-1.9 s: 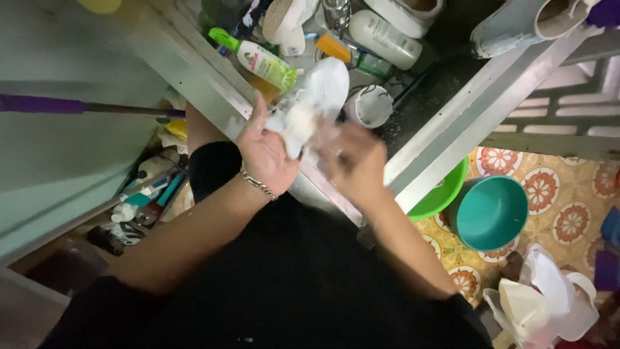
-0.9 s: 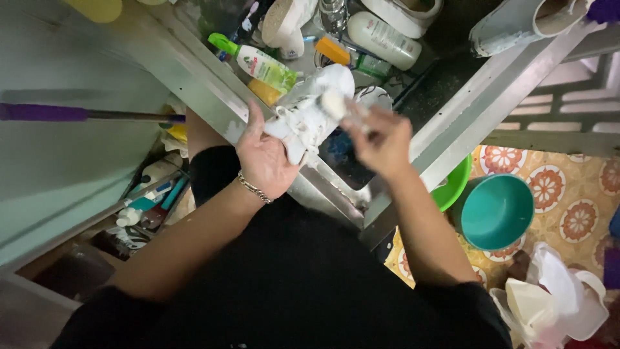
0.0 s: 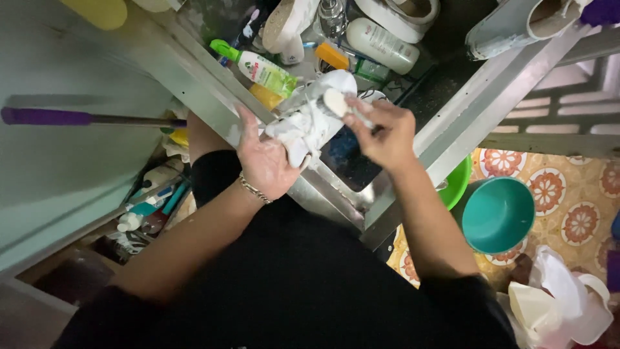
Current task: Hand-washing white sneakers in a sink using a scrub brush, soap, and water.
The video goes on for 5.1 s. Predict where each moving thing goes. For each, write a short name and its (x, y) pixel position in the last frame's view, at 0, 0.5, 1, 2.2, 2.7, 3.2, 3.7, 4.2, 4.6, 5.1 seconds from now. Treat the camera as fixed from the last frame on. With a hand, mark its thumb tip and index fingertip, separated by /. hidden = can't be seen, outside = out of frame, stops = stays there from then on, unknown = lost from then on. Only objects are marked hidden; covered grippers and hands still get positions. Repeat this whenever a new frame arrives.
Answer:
white lace-up sneaker: (310, 114) (314, 110) (315, 108) (312, 109) (313, 110) (307, 111) (306, 106) (312, 102) (316, 110) (321, 110)
small white scrub brush: (346, 108) (320, 129) (287, 146) (304, 154) (303, 152) (365, 105) (331, 116) (300, 136) (334, 135) (313, 138)
left hand: (229, 94)/(294, 109) (225, 108)/(293, 110) (226, 106)/(307, 95) (227, 101)/(308, 88) (243, 103)/(308, 91) (241, 105)/(303, 93) (247, 102)/(298, 84) (242, 89)/(306, 83) (251, 95)/(318, 93) (256, 106)/(314, 97)
right hand: (338, 127)/(340, 126) (320, 142)/(325, 143) (308, 144)/(316, 151) (325, 153)/(330, 158) (328, 152)/(322, 151) (363, 126)/(362, 121) (329, 124)/(332, 111) (315, 146)/(317, 140) (330, 142)/(331, 140) (326, 145)/(327, 142)

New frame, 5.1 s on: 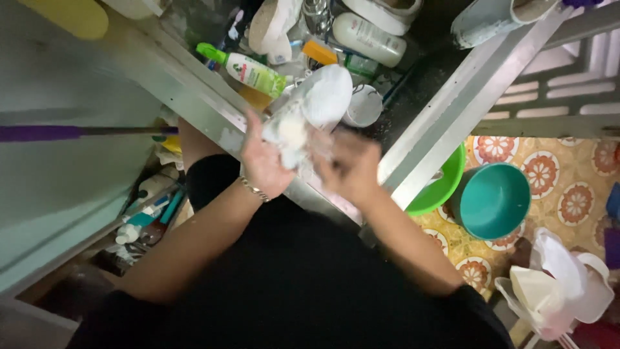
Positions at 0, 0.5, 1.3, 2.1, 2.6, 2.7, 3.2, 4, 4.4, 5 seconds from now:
white lace-up sneaker: (310, 109) (302, 119) (305, 120) (290, 121) (274, 121) (273, 120) (284, 126) (275, 142) (284, 141) (282, 142)
small white scrub brush: (304, 138) (357, 97) (357, 97) (350, 95) (368, 87) (372, 85) (388, 78) (337, 137) (370, 114) (365, 113)
left hand: (245, 109)/(303, 96) (237, 116)/(296, 101) (232, 109)/(299, 118) (216, 114)/(277, 99) (211, 118)/(262, 99) (210, 109)/(267, 95) (234, 130)/(282, 120) (305, 183)/(302, 173) (320, 183)/(316, 179) (323, 186)/(296, 185)
right hand: (317, 143)/(318, 141) (348, 113)/(349, 112) (349, 114)/(351, 128) (342, 113)/(339, 109) (363, 109)/(369, 108) (351, 109)/(359, 104) (399, 89)/(395, 78) (338, 141)/(344, 133) (361, 126)/(367, 121) (359, 124)/(367, 119)

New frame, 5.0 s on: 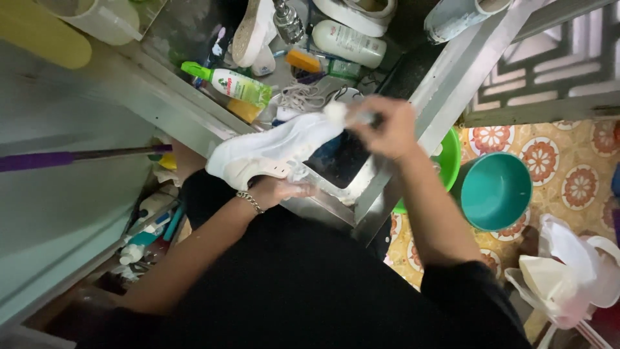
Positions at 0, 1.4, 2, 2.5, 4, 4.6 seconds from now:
white lace-up sneaker: (271, 149) (293, 149) (293, 138) (294, 135) (301, 124) (302, 127)
small white scrub brush: (347, 114) (326, 138) (392, 97) (326, 137) (333, 115) (336, 118)
left hand: (314, 190)/(289, 190) (265, 145)/(298, 131) (224, 124)/(285, 116) (226, 121)/(292, 111) (229, 121)/(307, 103) (232, 121)/(308, 99)
right hand: (342, 126)/(350, 120) (331, 134)/(346, 138) (387, 104)/(400, 102) (338, 136)/(346, 132) (323, 128)/(333, 129) (328, 132)/(335, 131)

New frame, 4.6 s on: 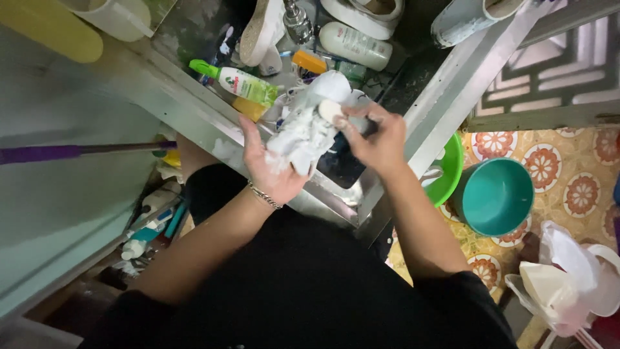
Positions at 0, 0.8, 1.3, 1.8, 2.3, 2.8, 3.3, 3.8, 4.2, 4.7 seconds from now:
white lace-up sneaker: (307, 124) (303, 120) (287, 113) (286, 120) (303, 123) (308, 139) (314, 147) (309, 144) (299, 136) (329, 127)
small white scrub brush: (341, 116) (328, 126) (290, 153) (326, 105) (310, 140) (338, 136) (356, 152) (353, 158) (346, 160) (370, 128)
left hand: (238, 116)/(313, 97) (230, 120)/(305, 95) (209, 103)/(276, 80) (210, 90)/(286, 80) (220, 86)/(294, 82) (306, 190)/(306, 144) (328, 190)/(325, 164) (327, 180)/(325, 165) (328, 171)/(325, 158) (295, 121)/(311, 122)
right hand: (332, 130)/(339, 129) (326, 140)/(335, 132) (303, 147)/(314, 145) (318, 121)/(327, 121) (308, 146)/(314, 145) (336, 136)/(340, 135) (347, 156)/(357, 157) (347, 166)/(352, 167) (349, 159)/(356, 162) (365, 138)/(369, 142)

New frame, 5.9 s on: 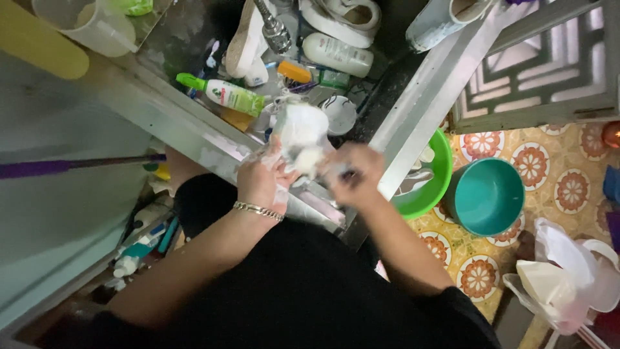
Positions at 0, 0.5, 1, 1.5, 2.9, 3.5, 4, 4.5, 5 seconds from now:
white lace-up sneaker: (298, 138) (297, 137) (295, 138) (294, 140) (270, 135) (269, 145) (262, 163) (260, 159) (275, 159)
small white scrub brush: (320, 164) (334, 154) (341, 146) (336, 151) (333, 129) (307, 144) (308, 101) (301, 114) (292, 128)
left hand: (277, 139)/(281, 142) (275, 133)/(279, 143) (270, 134)/(276, 142) (267, 135)/(270, 143) (247, 187)/(264, 176) (271, 191)/(279, 187) (266, 135)/(264, 134) (261, 135)/(260, 134) (273, 137)/(271, 141)
right hand: (324, 169)/(328, 163) (331, 163)/(339, 166) (336, 158)/(341, 157) (329, 171)/(330, 168) (339, 134)/(338, 136) (276, 165)/(298, 142) (298, 114)/(310, 100) (339, 123)/(343, 123) (293, 133)/(305, 133)

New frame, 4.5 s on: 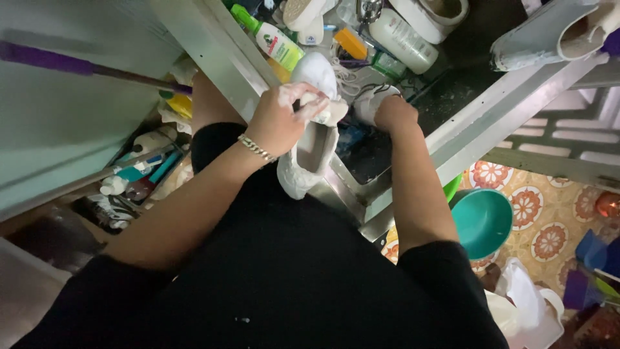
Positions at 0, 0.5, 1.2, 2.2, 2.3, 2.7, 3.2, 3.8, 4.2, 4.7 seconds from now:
white lace-up sneaker: (312, 128) (325, 132) (327, 136) (330, 141) (332, 140) (336, 143) (341, 138) (345, 144) (345, 150) (347, 138)
small white scrub brush: (372, 94) (363, 108) (371, 113) (346, 134) (369, 119) (365, 124) (385, 116) (373, 127) (359, 136) (387, 125)
left hand: (323, 102)/(319, 100) (332, 108)/(326, 111) (330, 115)/(329, 119) (331, 118)/(338, 117) (332, 117)/(334, 113) (343, 119)/(340, 120) (342, 121)/(342, 120) (334, 133)/(339, 122) (332, 135)/(340, 123) (328, 135)/(337, 120)
right hand: (382, 111)/(386, 112) (363, 114)/(375, 117) (360, 117)/(371, 116) (356, 129)/(358, 128) (362, 124)/(364, 124) (365, 125)/(365, 122) (374, 121)/(377, 126) (371, 128)/(374, 127) (356, 138)/(360, 137) (379, 128)/(387, 125)

